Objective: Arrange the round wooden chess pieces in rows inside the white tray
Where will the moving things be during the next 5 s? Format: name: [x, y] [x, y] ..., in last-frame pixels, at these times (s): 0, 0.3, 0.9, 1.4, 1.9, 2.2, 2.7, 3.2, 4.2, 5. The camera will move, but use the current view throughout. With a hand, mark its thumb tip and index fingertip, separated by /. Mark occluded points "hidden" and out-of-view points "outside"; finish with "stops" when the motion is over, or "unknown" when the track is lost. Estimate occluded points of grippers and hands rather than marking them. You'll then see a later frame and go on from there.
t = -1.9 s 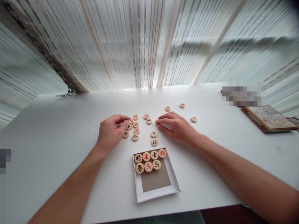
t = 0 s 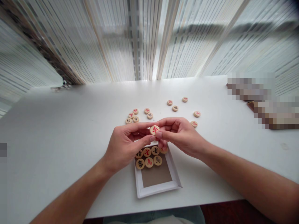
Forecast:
left hand: [161, 141]/[159, 123] [159, 141]/[162, 131] [161, 142]/[159, 129] [159, 143]/[162, 130] [163, 145]/[162, 129] [160, 136]/[160, 129] [154, 137]/[159, 129] [153, 134]/[152, 125] [154, 130]/[156, 121] [154, 132]/[156, 127]
right hand: [154, 138]/[150, 129] [152, 145]/[158, 139] [155, 140]/[156, 136] [153, 143]/[160, 140] [156, 146]/[158, 138] [153, 149]/[155, 138] [153, 136]/[153, 136] [154, 131]/[150, 132] [153, 133]/[149, 123] [153, 137]/[151, 131]

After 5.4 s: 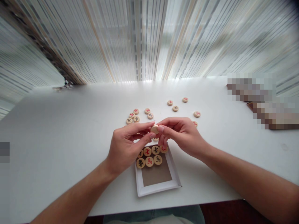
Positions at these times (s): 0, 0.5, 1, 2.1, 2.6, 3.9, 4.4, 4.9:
round wooden chess piece with red character: [155, 129] [156, 131] [158, 133] [158, 135] [158, 134] [154, 137] [170, 155] [167, 160]
left hand: [156, 135]/[156, 123] [161, 142]/[159, 126] [161, 142]/[161, 128] [159, 141]/[164, 130] [159, 141]/[160, 128] [159, 136]/[155, 124] [156, 131]/[157, 131] [156, 133]/[157, 131]
right hand: [155, 131]/[153, 133] [155, 131]/[155, 135] [155, 144]/[157, 136] [154, 140]/[159, 138] [154, 141]/[158, 137] [157, 138]/[154, 137] [170, 160]/[171, 159] [169, 163]/[169, 162]

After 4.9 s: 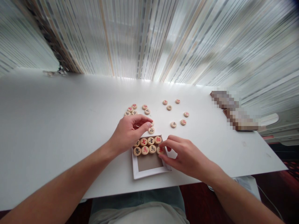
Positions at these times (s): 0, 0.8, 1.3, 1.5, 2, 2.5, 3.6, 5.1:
round wooden chess piece with red character: [144, 107] [144, 107] [144, 107] [144, 107] [144, 107] [145, 106] [152, 121] [154, 123]
left hand: [154, 124]/[154, 124] [153, 125]/[154, 124] [139, 108]/[141, 110] [128, 103]/[131, 104] [133, 109]/[134, 110] [132, 107]/[133, 109] [157, 123]/[153, 120] [155, 131]/[155, 118]
right hand: [162, 152]/[162, 152] [162, 151]/[159, 152] [166, 121]/[165, 125] [166, 100]/[163, 102] [146, 110]/[148, 108] [144, 106]/[146, 107] [152, 124]/[149, 120] [153, 128]/[151, 119]

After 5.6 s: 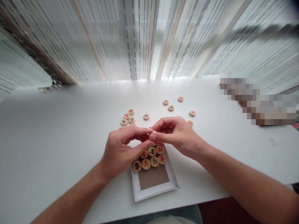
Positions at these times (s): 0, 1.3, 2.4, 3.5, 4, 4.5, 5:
left hand: [153, 143]/[154, 133] [155, 140]/[152, 131] [154, 142]/[152, 131] [151, 138]/[149, 127] [154, 140]/[152, 126] [152, 135]/[152, 124] [151, 139]/[152, 124]
right hand: [148, 142]/[150, 134] [151, 140]/[149, 130] [151, 143]/[149, 130] [150, 136]/[147, 124] [151, 135]/[145, 124] [151, 131]/[147, 124] [149, 140]/[149, 128]

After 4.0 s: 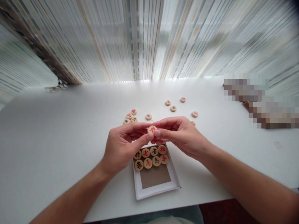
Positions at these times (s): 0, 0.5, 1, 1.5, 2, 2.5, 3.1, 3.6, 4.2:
round wooden chess piece with red character: [152, 131] [152, 129] [151, 132] [153, 130] [154, 130] [152, 130] [154, 136] stops
left hand: [156, 139]/[154, 125] [155, 134]/[154, 124] [154, 138]/[154, 124] [153, 135]/[157, 124] [154, 135]/[157, 124] [155, 137]/[155, 124] [153, 141]/[157, 130] stops
right hand: [154, 134]/[148, 124] [154, 130]/[149, 123] [152, 138]/[151, 128] [153, 133]/[151, 134] [155, 130]/[156, 135] [155, 137]/[149, 128] [152, 149]/[153, 141] [151, 136]/[151, 138] [150, 143]/[151, 139]

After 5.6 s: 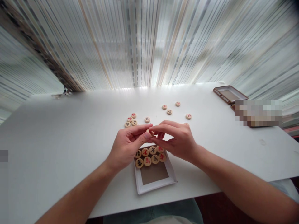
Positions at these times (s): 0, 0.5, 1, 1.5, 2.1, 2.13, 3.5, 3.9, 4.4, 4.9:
round wooden chess piece with red character: [151, 133] [152, 136] [162, 154] [164, 166] [164, 171] [164, 171] [163, 173] [166, 161] [165, 158] [165, 157]
left hand: [154, 133]/[155, 125] [155, 136]/[156, 123] [141, 122]/[146, 122] [147, 128]/[149, 125] [148, 128]/[150, 125] [148, 128]/[150, 124] [150, 131]/[151, 125] stops
right hand: [150, 136]/[148, 135] [150, 141]/[148, 138] [168, 156]/[166, 158] [167, 162]/[167, 160] [169, 173]/[170, 177] [169, 172]/[171, 177] [167, 177]/[172, 175] [172, 165]/[167, 164] [171, 158]/[171, 160] [172, 157]/[173, 162]

